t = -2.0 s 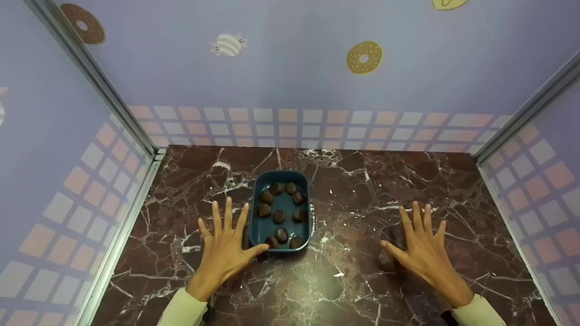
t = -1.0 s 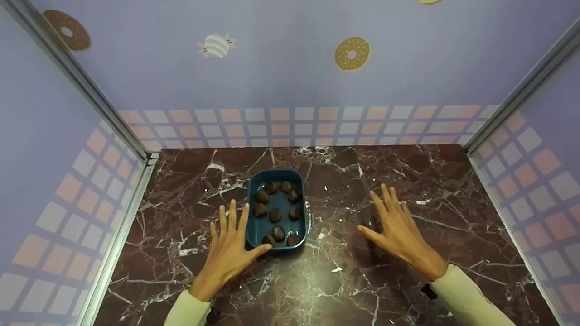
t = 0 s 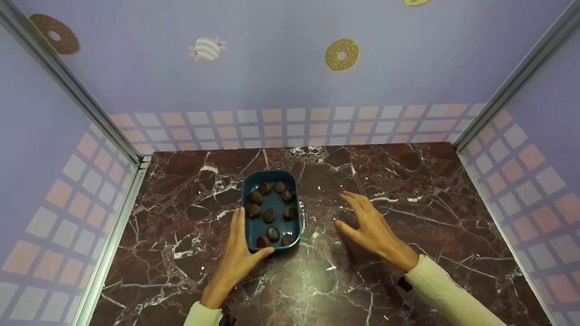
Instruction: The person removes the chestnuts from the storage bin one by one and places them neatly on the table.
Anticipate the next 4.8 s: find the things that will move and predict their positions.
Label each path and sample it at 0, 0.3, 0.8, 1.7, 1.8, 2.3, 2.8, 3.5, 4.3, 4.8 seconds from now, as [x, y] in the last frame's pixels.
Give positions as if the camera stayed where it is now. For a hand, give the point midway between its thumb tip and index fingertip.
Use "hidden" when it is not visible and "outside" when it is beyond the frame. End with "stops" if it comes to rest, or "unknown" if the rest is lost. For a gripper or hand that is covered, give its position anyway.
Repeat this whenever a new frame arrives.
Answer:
brown chestnut: [273, 234] [273, 234] [273, 234] [273, 234] [273, 234] [273, 234] [273, 233] [294, 214] [328, 208] [337, 208]
right hand: [334, 205] [325, 206] [302, 207] [273, 226] [271, 227] [269, 230] [270, 230] [290, 210] [324, 206] [335, 205]

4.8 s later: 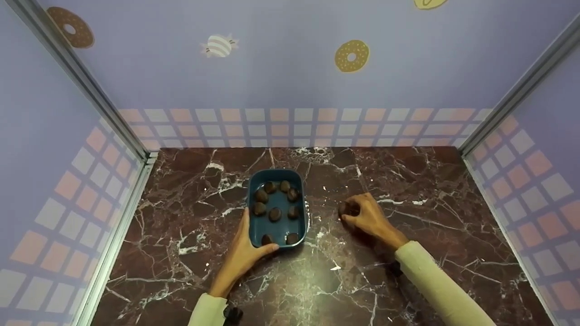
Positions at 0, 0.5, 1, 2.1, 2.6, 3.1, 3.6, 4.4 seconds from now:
right hand: [341, 206] [339, 204] [325, 199] [284, 209] [274, 211] stops

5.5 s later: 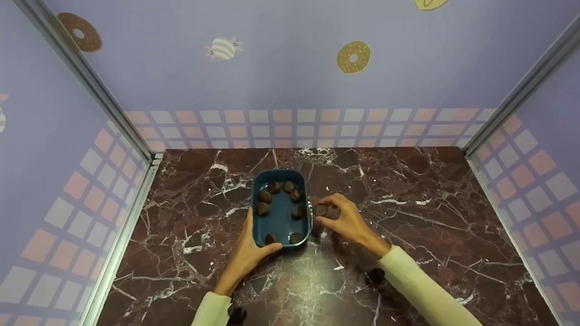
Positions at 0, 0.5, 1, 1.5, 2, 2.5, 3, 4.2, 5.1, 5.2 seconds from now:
brown chestnut: [320, 210] [345, 212] [361, 212] [368, 212] [369, 211] [360, 210] stops
right hand: [315, 208] [341, 208] [358, 209] [367, 209] [366, 209] [357, 207] [344, 205] [284, 221] [271, 233] [269, 234]

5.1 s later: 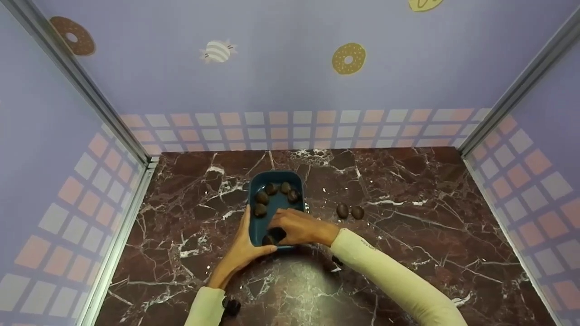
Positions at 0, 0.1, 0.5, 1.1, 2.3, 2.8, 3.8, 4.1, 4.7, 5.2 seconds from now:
brown chestnut: [268, 241] [268, 241] [268, 240] [274, 230] [341, 208] [363, 206] [378, 216] [375, 215] stops
right hand: [267, 236] [266, 237] [264, 239] [272, 226] [339, 206] [360, 203] [373, 213] stops

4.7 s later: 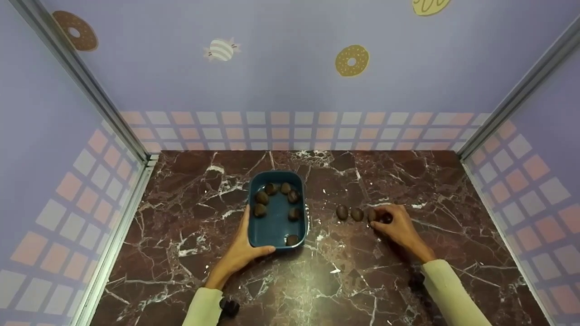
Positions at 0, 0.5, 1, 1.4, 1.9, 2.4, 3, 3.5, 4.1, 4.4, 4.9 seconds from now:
right hand: [369, 212] [370, 213] [370, 213] [370, 213] [374, 205] [335, 202] [300, 212] [291, 212] [289, 212] [290, 212] [292, 206]

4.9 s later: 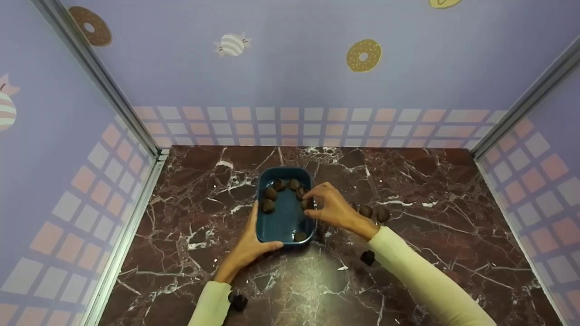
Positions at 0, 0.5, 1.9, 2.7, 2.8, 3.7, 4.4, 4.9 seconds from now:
brown chestnut: [306, 205] [325, 209] [353, 227] [352, 226] [353, 226] hidden [352, 229] [352, 229]
right hand: [300, 202] [320, 207] [349, 223] [352, 224] [350, 223] [314, 216] [303, 224] [297, 228]

